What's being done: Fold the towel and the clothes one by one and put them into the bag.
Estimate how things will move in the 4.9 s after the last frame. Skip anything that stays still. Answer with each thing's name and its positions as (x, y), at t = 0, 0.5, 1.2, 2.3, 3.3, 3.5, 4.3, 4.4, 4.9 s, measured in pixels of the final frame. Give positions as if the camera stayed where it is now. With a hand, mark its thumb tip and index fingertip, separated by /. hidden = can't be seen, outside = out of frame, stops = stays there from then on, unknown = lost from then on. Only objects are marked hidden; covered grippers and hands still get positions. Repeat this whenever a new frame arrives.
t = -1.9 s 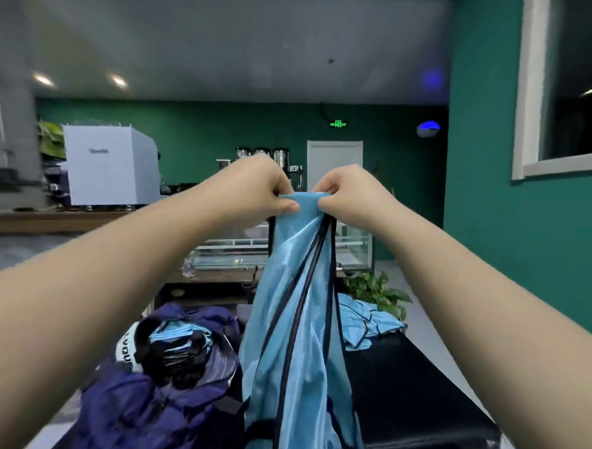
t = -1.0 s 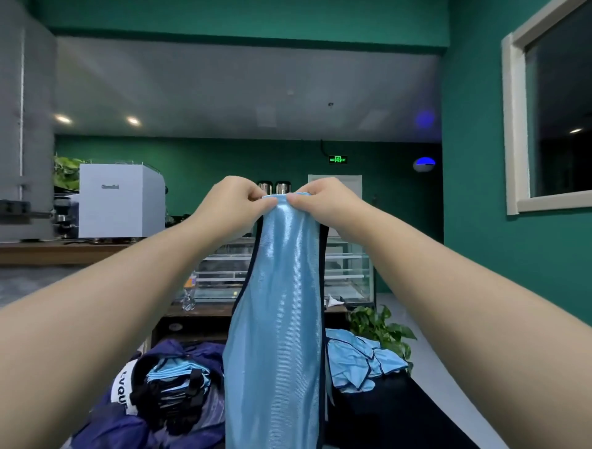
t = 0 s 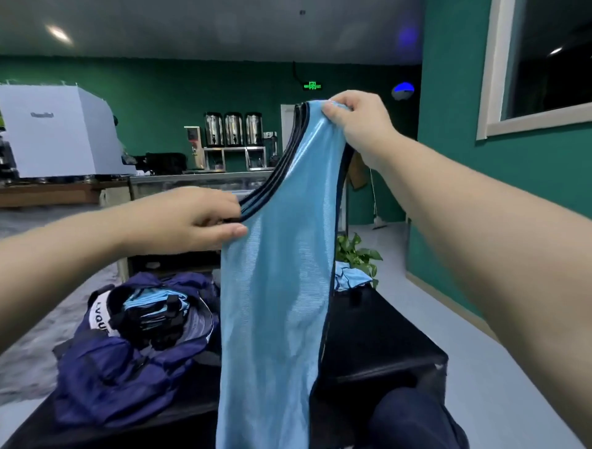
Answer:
light blue vest with black trim: (276, 315) (281, 326) (289, 316) (287, 344) (287, 365) (287, 363) (287, 363) (291, 362) (303, 341)
left hand: (250, 232)/(222, 241) (257, 234)/(246, 232) (254, 267)/(267, 265) (264, 316)/(269, 306) (264, 314)/(269, 306) (263, 314)/(268, 307) (269, 317)/(259, 318) (267, 312)/(263, 315) (269, 276)/(273, 279)
right hand: (321, 104)/(322, 112) (321, 138)/(319, 145) (316, 210)/(315, 215) (301, 263)/(305, 269) (315, 315)/(308, 312) (318, 310)/(311, 311) (314, 326)/(324, 324) (318, 320)/(326, 318) (328, 286)/(331, 285)

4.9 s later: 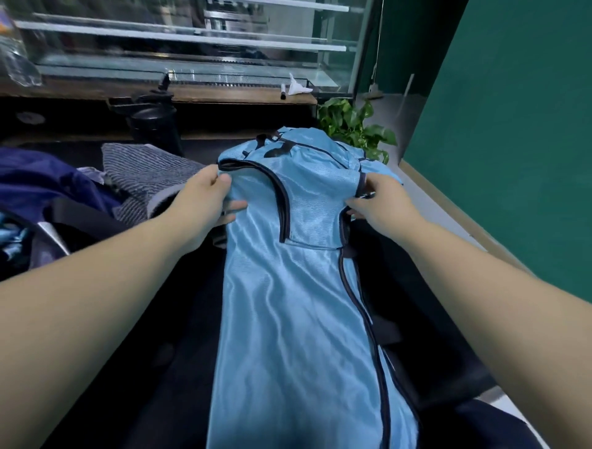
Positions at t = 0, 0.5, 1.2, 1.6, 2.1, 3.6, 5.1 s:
light blue vest with black trim: (291, 305) (299, 361) (303, 371) (299, 363) (299, 362) (295, 355) (311, 374)
left hand: (225, 174)/(234, 182) (206, 334)/(224, 332) (286, 362)/(275, 357) (243, 281)/(216, 268) (249, 264)/(239, 243) (255, 255)/(240, 257) (249, 344)/(275, 346)
right hand: (346, 202)/(351, 199) (373, 310)/(359, 298) (361, 346)/(365, 336) (311, 265)/(307, 236) (310, 284)/(310, 248) (345, 277)/(349, 273) (374, 428)/(358, 390)

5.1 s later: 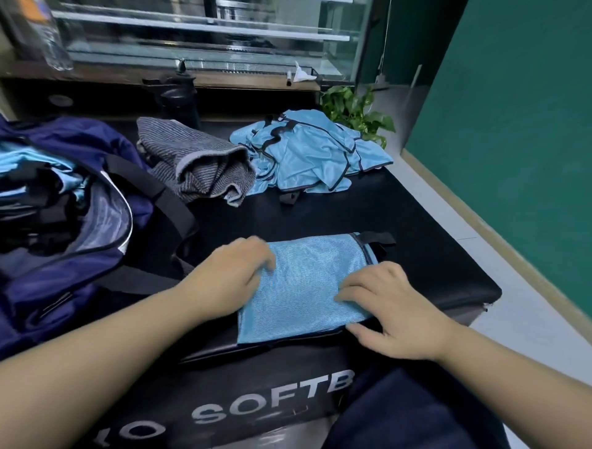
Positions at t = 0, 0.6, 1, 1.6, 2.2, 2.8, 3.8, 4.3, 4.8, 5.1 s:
light blue vest with black trim: (303, 287) (287, 266) (281, 276) (279, 249) (271, 254) (253, 259) (85, 193) outside outside outside
left hand: (258, 263)/(277, 268) (236, 274)/(241, 268) (239, 300)/(249, 304) (244, 254)/(252, 254) (234, 237)/(222, 250) (239, 223)/(219, 237) (78, 229)/(78, 212) outside outside outside
right hand: (348, 322)/(339, 301) (347, 268)/(329, 268) (331, 327)/(310, 294) (317, 240)/(320, 257) (311, 237)/(321, 256) (253, 228)/(232, 190) (94, 162)/(106, 157) (45, 172)/(66, 152) (28, 138)/(26, 134) (2, 178)/(22, 133)

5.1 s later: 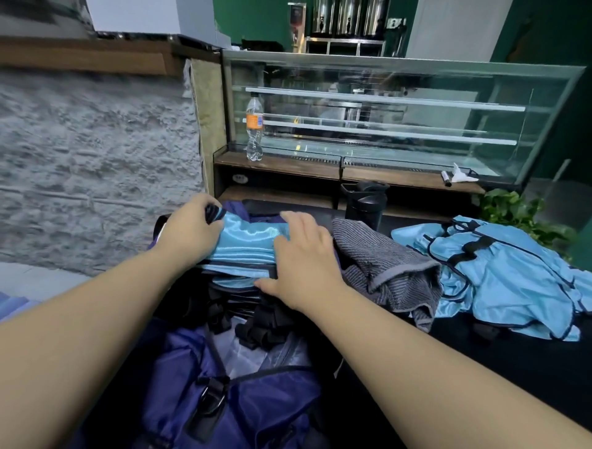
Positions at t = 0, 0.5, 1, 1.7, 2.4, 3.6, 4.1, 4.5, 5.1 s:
light blue vest with black trim: (248, 245) (266, 234) (263, 254) (265, 258) (251, 246) (255, 242) (250, 245) stops
purple duffel bag: (222, 356) (222, 356) (222, 356) (238, 338) (224, 349) (220, 355) (217, 354) (209, 335) (209, 335)
left hand: (220, 218)/(218, 210) (229, 229)/(233, 198) (249, 273)/(272, 239) (247, 301)/(281, 248) (233, 361)/(218, 388) (208, 375)/(218, 387) (216, 392)/(193, 412) (355, 360)/(336, 333) (408, 395)/(401, 347)
right hand: (254, 276)/(272, 235) (244, 257)/(246, 227) (290, 295)/(302, 267) (324, 243)/(335, 262) (221, 252)/(219, 250) (228, 262)/(231, 244) (266, 402)/(256, 378) (394, 390)/(373, 346) (492, 311)/(513, 283)

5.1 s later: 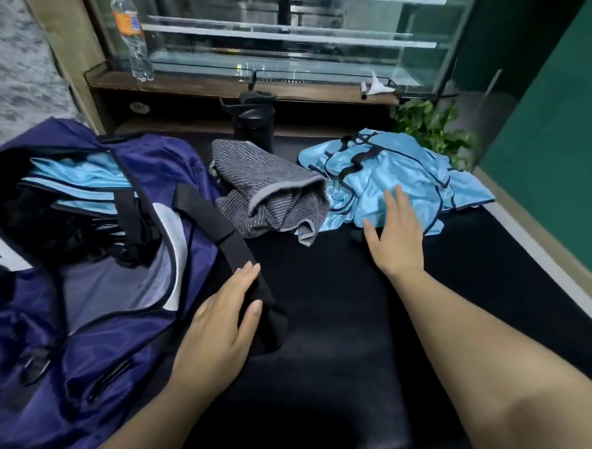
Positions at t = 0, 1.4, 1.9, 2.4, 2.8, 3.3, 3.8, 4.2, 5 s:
light blue vest with black trim: (388, 181) (436, 311) (424, 396) (336, 376) (347, 374) (361, 379) (361, 368) (351, 432) hidden
left hand: (259, 305)/(261, 263) outside/(282, 402) outside (105, 430)/(119, 401) (230, 444)/(230, 405) (324, 382)/(318, 363) (335, 338)/(340, 326) (356, 366)/(336, 432) unknown
right hand: (368, 218)/(389, 189) outside outside (517, 445)/(507, 414) (524, 428)/(535, 413) outside/(540, 444) (489, 447)/(478, 436) outside unknown

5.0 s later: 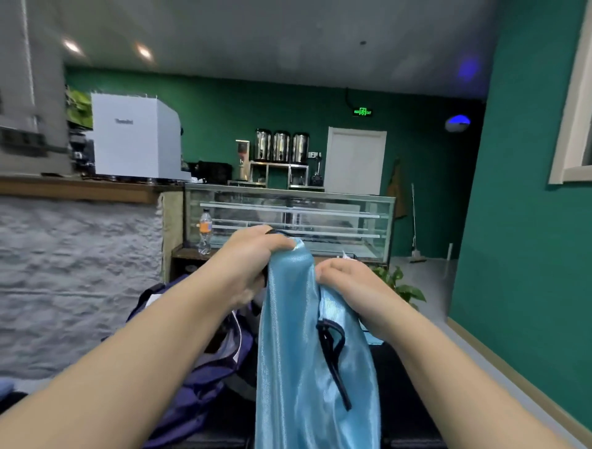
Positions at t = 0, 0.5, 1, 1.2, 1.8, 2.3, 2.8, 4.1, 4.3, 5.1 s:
light blue vest with black trim: (310, 356) (300, 352) (318, 380) (332, 400) (327, 396) (328, 413) (328, 423) (354, 417) (350, 417) (317, 423)
left hand: (293, 245)/(283, 244) (294, 212)/(301, 238) (307, 294)/(307, 262) (310, 285)/(322, 286) (284, 291)/(294, 289) (292, 303)/(292, 272) (296, 329)/(305, 309) (318, 346)/(329, 354) (331, 340)/(324, 338) (324, 327)/(321, 330)
right hand: (309, 277)/(304, 285) (322, 238)/(295, 254) (312, 293)/(298, 284) (326, 321)/(313, 324) (320, 312)/(308, 288) (338, 315)/(317, 286) (321, 336)/(318, 317) (387, 321)/(390, 322) (370, 305)/(373, 303) (342, 312)/(330, 305)

